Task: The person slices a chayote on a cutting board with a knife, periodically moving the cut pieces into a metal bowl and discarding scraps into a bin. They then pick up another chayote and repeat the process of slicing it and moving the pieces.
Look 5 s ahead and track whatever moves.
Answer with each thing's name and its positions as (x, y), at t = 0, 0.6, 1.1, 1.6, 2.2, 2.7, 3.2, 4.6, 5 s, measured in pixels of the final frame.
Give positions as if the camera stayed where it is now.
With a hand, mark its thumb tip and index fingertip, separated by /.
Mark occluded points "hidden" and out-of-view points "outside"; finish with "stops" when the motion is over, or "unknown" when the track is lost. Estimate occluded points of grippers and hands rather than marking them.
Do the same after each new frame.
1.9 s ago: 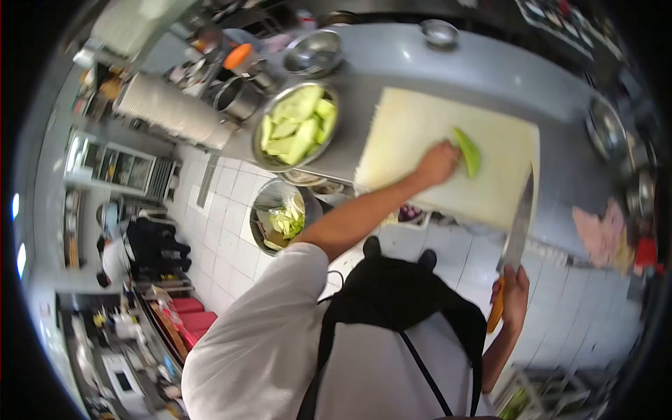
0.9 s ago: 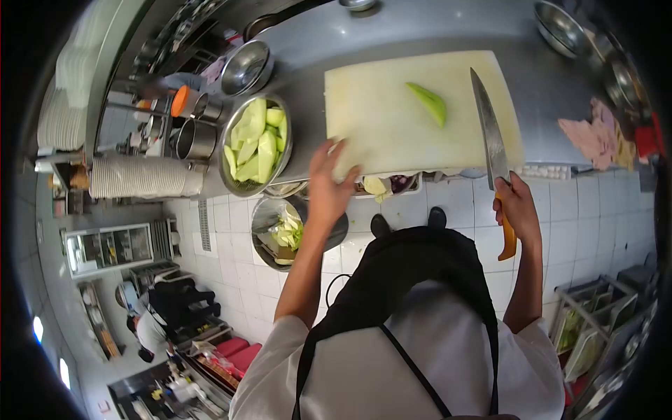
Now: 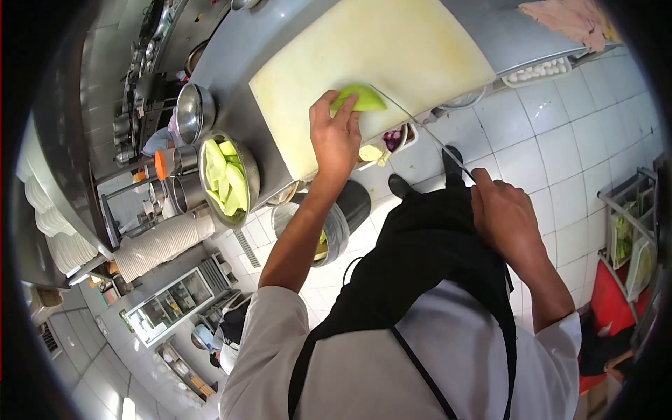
large knife with orange handle: (446, 150) (433, 153) (428, 149) (423, 146) (420, 116) (423, 123) (332, 155) (445, 173) (434, 170)
peeled green chayote wedge: (359, 99) (353, 100) (351, 100) (349, 98) (351, 102) (340, 102) (340, 102) (360, 114) (357, 120)
thin green chayote sliver: hidden hidden hidden hidden (363, 74) (307, 104) (252, 207) hidden hidden
left hand: (355, 112)/(355, 93) (355, 118)/(355, 98) (353, 119)/(355, 97) (351, 116)/(354, 94) (355, 123)/(354, 102) (322, 124)/(318, 98) (252, 217)/(245, 208) (369, 129)/(349, 108) (362, 131)/(343, 109)
right hand: (480, 189)/(484, 187) (473, 201)/(473, 192) (471, 199)/(470, 180) (467, 198)/(465, 184) (465, 157)/(462, 146) (463, 144)/(451, 124) (377, 167)/(355, 152) (480, 213)/(477, 195) (473, 211)/(466, 188)

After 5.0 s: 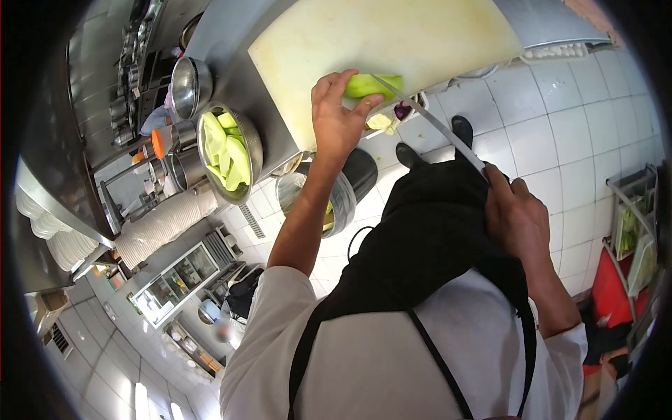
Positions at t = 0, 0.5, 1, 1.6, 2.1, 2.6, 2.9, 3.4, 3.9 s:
large knife with orange handle: (458, 144) (459, 143) (467, 111) (387, 115) (439, 51) (468, 100) (478, 120) (447, 126) (431, 126)
peeled green chayote wedge: (372, 86) (372, 85) (364, 87) (339, 92) (339, 92) (346, 97) (348, 75) (339, 77) (341, 77)
left hand: (377, 98)/(356, 74) (377, 97)/(355, 74) (368, 94)/(340, 69) (255, 148)/(250, 135) (261, 247)/(248, 245) (361, 131)/(346, 103) (359, 93)/(335, 70) (346, 85)/(329, 82) (339, 84)/(329, 80)
right hand: (498, 193)/(492, 167) (501, 198)/(494, 168) (506, 155)/(497, 120) (457, 133)/(414, 98) (497, 112)/(488, 77) (494, 143)/(492, 120) (501, 160)/(499, 139) (496, 177)/(486, 145) (484, 174)/(467, 136)

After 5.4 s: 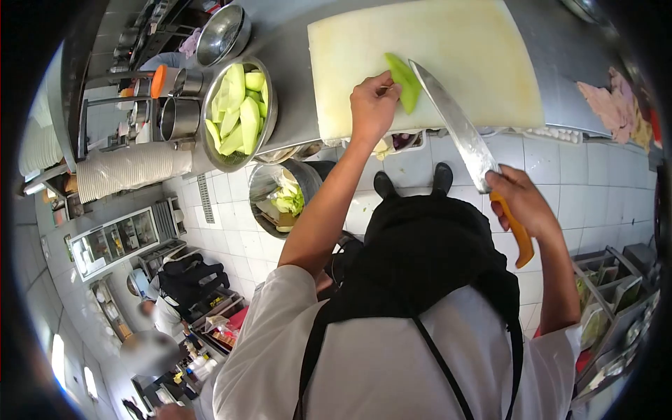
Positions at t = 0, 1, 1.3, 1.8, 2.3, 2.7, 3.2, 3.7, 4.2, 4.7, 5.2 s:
large knife with orange handle: (476, 160) (476, 166) (469, 155) (468, 154) (464, 150) (502, 130) (501, 135) (505, 151) (462, 138) (441, 131) (455, 146)
peeled green chayote wedge: (404, 82) (407, 80) (406, 79) (405, 79) (404, 79) (403, 80) (403, 80) (395, 77) (356, 70) (353, 63) (370, 70)
small green chayote scrap: hidden hidden hidden hidden (383, 68) (266, 156) hidden hidden hidden hidden hidden
left hand: (396, 86)/(389, 74) (400, 76)/(394, 74) (401, 75)/(394, 73) (398, 74)/(394, 74) (392, 70)/(390, 73) (271, 159)/(275, 156) (377, 145)/(351, 119) (399, 86)/(385, 71) (338, 81)/(329, 81) (344, 73)/(336, 58) (355, 79)/(352, 65)
right hand: (488, 172)/(488, 190) (486, 175)/(483, 190) (478, 161)/(474, 178) (478, 157)/(478, 173) (474, 159)/(472, 174) (506, 145)/(503, 155) (505, 153)/(504, 165) (507, 168)/(509, 181) (471, 152)/(473, 167) (446, 136)/(452, 148) (463, 156)/(465, 170)

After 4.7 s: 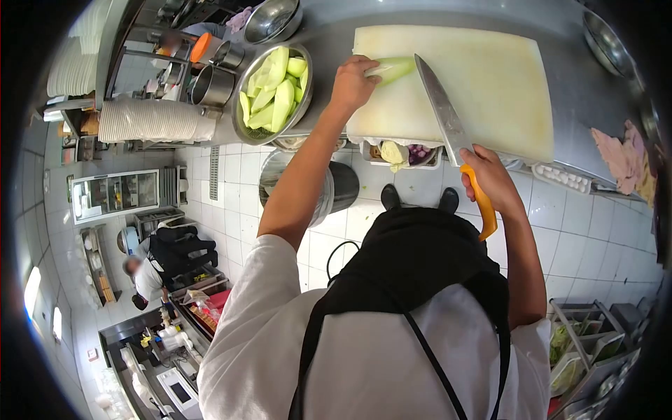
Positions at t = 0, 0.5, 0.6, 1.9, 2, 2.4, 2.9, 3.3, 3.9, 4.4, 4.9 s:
large knife with orange handle: (458, 145) (468, 161) (468, 163) (455, 159) (458, 159) (450, 156) (445, 156) (441, 155) (434, 150) (460, 143) (453, 147)
peeled green chayote wedge: (391, 70) (405, 80) (405, 81) (403, 78) (403, 79) (404, 79) (404, 79) (403, 78) (400, 77) (398, 77) (394, 79)
left hand: (381, 78)/(377, 62) (390, 85)/(390, 72) (388, 85)/(389, 72) (381, 85)/(387, 76) (380, 84)/(387, 76) (381, 83)/(386, 76) (382, 83)/(387, 76) (379, 83)/(384, 77) (374, 84)/(380, 77) (421, 71)/(428, 59) (402, 59)/(402, 49)
right hand: (462, 150)/(465, 162) (474, 171)/(473, 185) (474, 173)/(473, 187) (459, 167)/(463, 183) (460, 166)/(463, 182) (454, 162)/(457, 178) (448, 162)/(448, 176) (445, 162)/(446, 176) (436, 152)/(442, 165) (461, 147)/(473, 162) (455, 153)/(468, 166)

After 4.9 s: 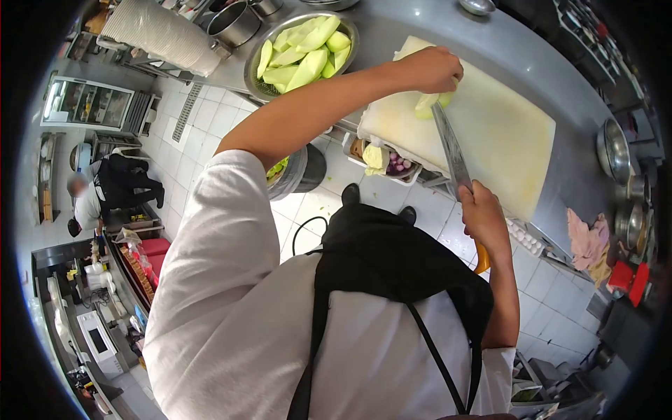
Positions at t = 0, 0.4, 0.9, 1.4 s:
large knife with orange handle: (462, 181) (454, 173) (438, 163) (468, 199)
peeled green chayote wedge: (435, 100) (432, 94) (427, 85) (431, 78)
pale chayote core strip: hidden (423, 103) (413, 94) (400, 95)
left hand: (451, 88)/(454, 78) (439, 78)/(442, 68) (432, 66)/(431, 58) (424, 65)/(416, 47)
right hand: (463, 187)/(467, 202) (456, 182)/(459, 194) (438, 168)/(443, 183) (468, 212)/(466, 226)

